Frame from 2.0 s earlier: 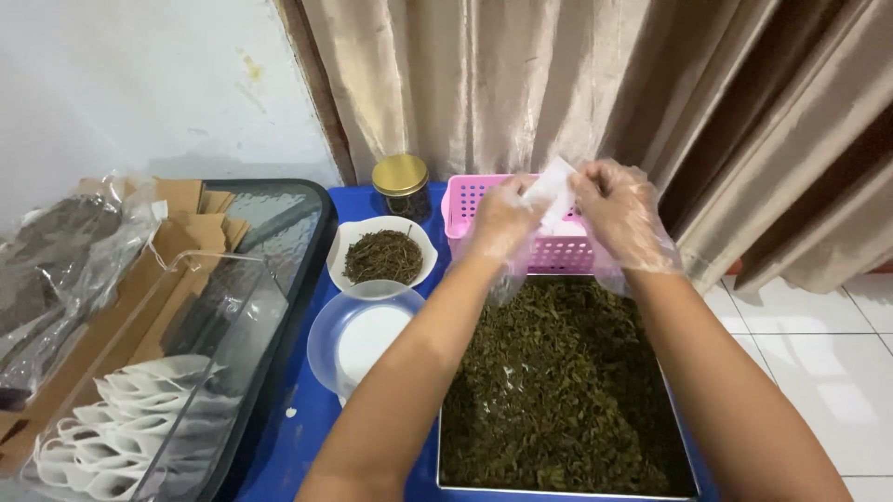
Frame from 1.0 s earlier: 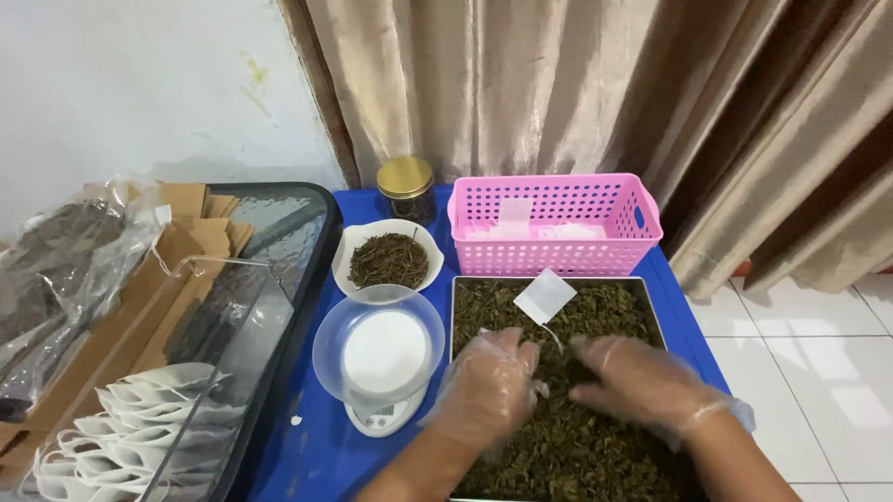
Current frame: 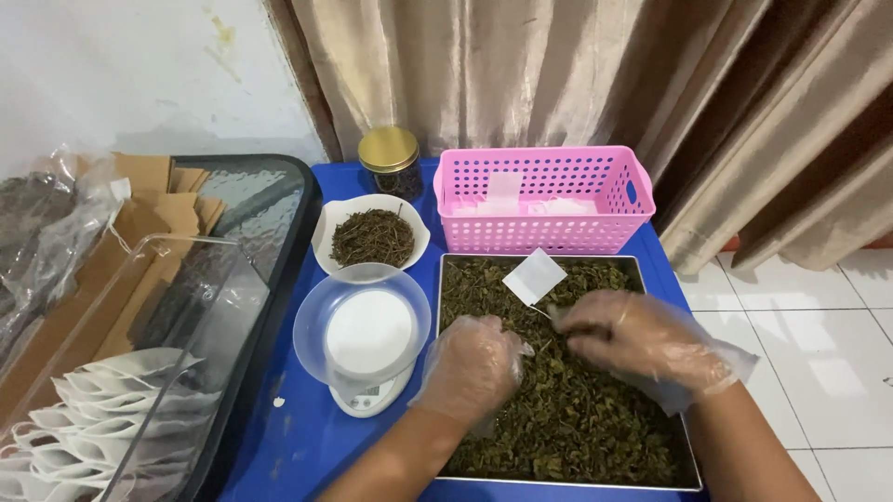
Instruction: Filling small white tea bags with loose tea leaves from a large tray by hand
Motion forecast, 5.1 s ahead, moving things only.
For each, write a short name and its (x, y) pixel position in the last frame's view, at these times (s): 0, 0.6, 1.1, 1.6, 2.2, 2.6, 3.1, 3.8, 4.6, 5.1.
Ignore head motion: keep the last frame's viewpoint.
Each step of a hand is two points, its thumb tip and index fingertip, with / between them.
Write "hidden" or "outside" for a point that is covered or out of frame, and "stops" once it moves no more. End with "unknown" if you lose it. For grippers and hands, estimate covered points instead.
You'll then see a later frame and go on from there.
small white drawstring tea bag: (534, 276) (529, 289) (524, 301) (533, 313) (524, 318) (513, 319) (503, 296) (523, 318) (522, 340) (517, 338)
left hand: (493, 433)/(495, 365) (517, 340)/(503, 340) (526, 323)/(523, 326) (534, 331)/(527, 326) (517, 330)/(526, 339) (512, 323)/(503, 343) (502, 318)/(509, 330) (516, 325)/(519, 346) (511, 333)/(513, 346) (516, 344)/(521, 339)
right hand: (571, 343)/(552, 331) (552, 319)/(536, 291) (535, 326)/(525, 329) (534, 332)/(530, 342) (539, 325)/(538, 338) (538, 335)/(521, 330) (540, 347)/(528, 335) (532, 339)/(528, 302) (533, 357)/(510, 345) (543, 342)/(520, 331)

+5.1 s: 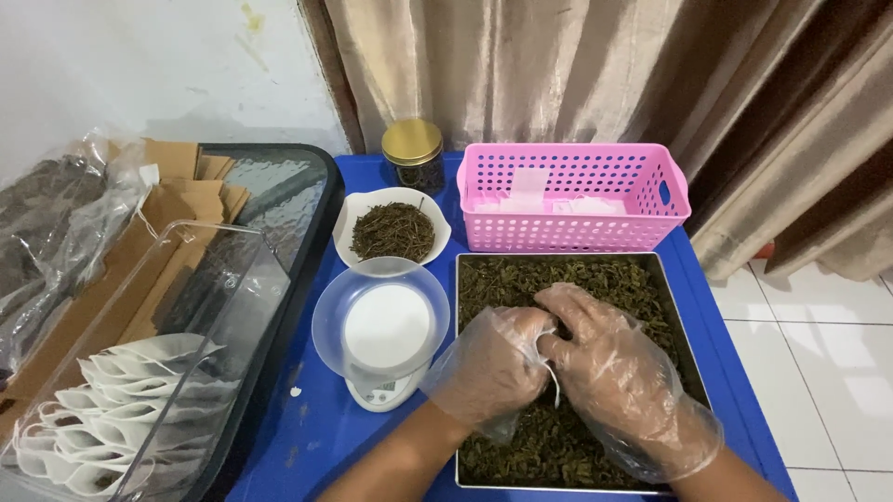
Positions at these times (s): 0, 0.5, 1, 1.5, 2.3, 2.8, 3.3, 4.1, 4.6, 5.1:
small white drawstring tea bag: (541, 342) (515, 316) (506, 309) (510, 313) (522, 320) (522, 320) (524, 322) (538, 343) stops
left hand: (541, 348)/(546, 343) (505, 334)/(528, 322) (508, 325)/(519, 322) (518, 319)/(526, 320) (519, 328)/(536, 328) (521, 327)/(532, 335) (519, 330)/(533, 332) (531, 352)/(543, 345) (544, 356)/(566, 335) (546, 348)/(524, 354)
right hand: (569, 347)/(545, 335) (578, 346)/(553, 311) (589, 403)/(560, 364) (579, 370)/(545, 311) (566, 435)/(599, 426) (570, 474)/(592, 493) (576, 373)/(541, 353) (566, 333)/(554, 323) (554, 344)/(541, 332) (564, 335)/(554, 325)

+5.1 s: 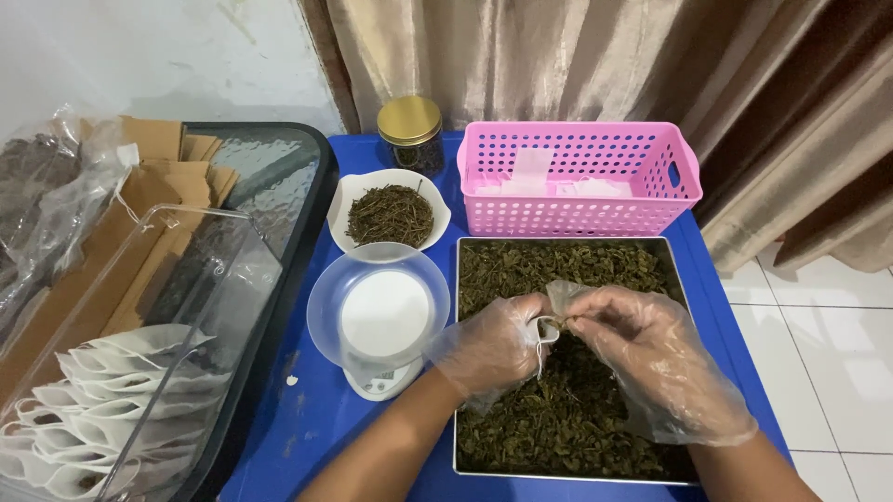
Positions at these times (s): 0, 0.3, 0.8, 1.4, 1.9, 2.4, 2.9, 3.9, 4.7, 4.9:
left hand: (550, 338)/(527, 344) (542, 334)/(544, 333) (538, 343)/(555, 336) (542, 337)/(553, 335) (538, 338)/(550, 335) (539, 329)/(544, 326) (535, 331)/(545, 327) (543, 350)/(558, 332) (551, 310)/(546, 304) (547, 305)/(545, 305)
right hand: (572, 327)/(561, 315) (579, 319)/(569, 312) (599, 309)/(595, 301) (699, 266)/(694, 248) (619, 351)/(601, 293) (603, 341)/(572, 310) (573, 370)/(555, 356) (562, 348)/(546, 330) (579, 311)/(572, 297) (590, 315)/(561, 301)

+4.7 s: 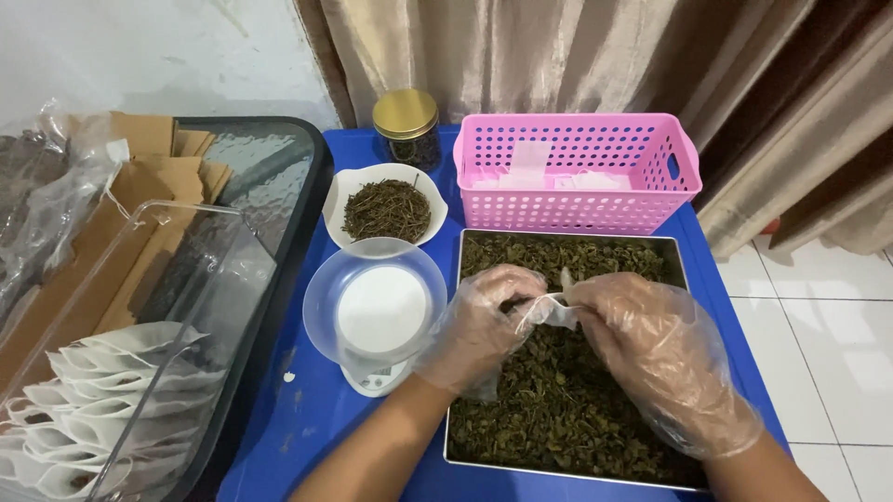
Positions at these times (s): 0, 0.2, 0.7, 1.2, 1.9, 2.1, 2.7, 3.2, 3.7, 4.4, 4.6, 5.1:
small white drawstring tea bag: (553, 311) (557, 316) (551, 319) (550, 319) (550, 306) (545, 291) (538, 287) (552, 309) (534, 286) (540, 292) (548, 302) (550, 307)
left hand: (550, 303)/(545, 298) (547, 299)/(545, 299) (545, 297)/(543, 302) (542, 298)/(545, 303) (556, 325)/(568, 291) (545, 308)/(550, 285) (534, 307)/(546, 287) (540, 326)/(557, 307) (529, 307)/(546, 283) (531, 312)/(545, 287) (535, 319)/(548, 292) (536, 324)/(553, 301)
right hand: (579, 305)/(572, 290) (590, 308)/(560, 294) (559, 326)/(557, 314) (578, 325)/(556, 304) (571, 317)/(548, 301) (586, 315)/(586, 289) (593, 303)/(580, 288) (583, 313)/(578, 295) (597, 306)/(578, 298) (599, 298)/(585, 287) (592, 308)/(585, 290) (586, 308)/(574, 295)

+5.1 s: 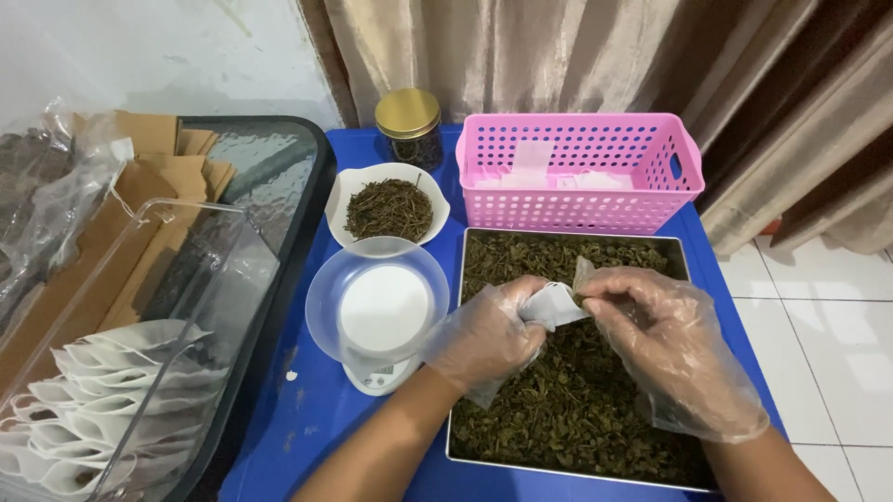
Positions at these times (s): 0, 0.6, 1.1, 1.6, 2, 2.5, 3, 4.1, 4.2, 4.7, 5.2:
small white drawstring tea bag: (553, 305) (554, 308) (551, 314) (529, 285) (534, 290) (550, 311) stops
left hand: (539, 323)/(555, 300) (539, 327)/(553, 307) (545, 331)/(562, 312) (524, 309)/(543, 288) (535, 311)/(541, 283) (541, 326)/(557, 314) (542, 329)/(554, 319) (543, 330)/(557, 318) (542, 330)/(554, 320) (540, 327)/(561, 313) (550, 326)/(555, 320)
right hand: (589, 306)/(577, 293) (593, 304)/(583, 292) (583, 319)/(550, 308) (565, 345)/(539, 338) (579, 309)/(566, 298) (590, 310)/(581, 288) (578, 324)/(566, 303) (578, 314)/(563, 297) (578, 316)/(567, 300) (578, 315)/(570, 297) (564, 323)/(553, 304)

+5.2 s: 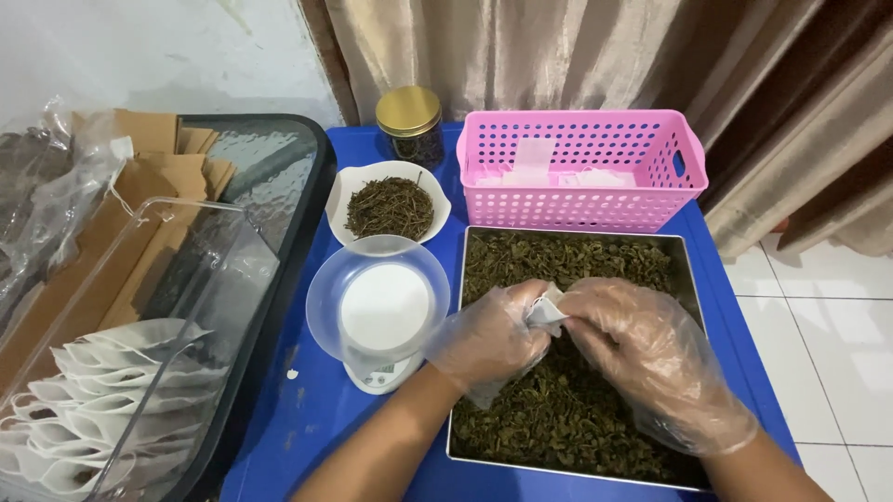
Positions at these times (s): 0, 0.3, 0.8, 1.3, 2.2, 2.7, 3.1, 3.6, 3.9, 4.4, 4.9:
small white drawstring tea bag: (546, 308) (551, 310) (549, 317) (545, 322) (551, 310) (552, 317) (560, 305) (557, 307) (540, 281) (540, 281) (554, 302)
left hand: (551, 325)/(556, 318) (549, 295)/(557, 307) (540, 295)/(545, 309) (545, 306)/(553, 310) (544, 293)/(552, 298) (553, 306)/(561, 310) (562, 315)/(571, 296) (567, 328)/(568, 309) (549, 301)/(543, 296) (544, 302)/(534, 295) (549, 315)/(553, 291)
right hand: (566, 322)/(555, 303) (575, 313)/(563, 293) (568, 321)/(556, 295) (560, 334)/(550, 311) (574, 311)/(565, 300) (555, 344)/(543, 330) (574, 322)/(559, 307) (567, 320)/(567, 312) (570, 332)/(561, 318) (576, 318)/(570, 311) (584, 305)/(576, 297)

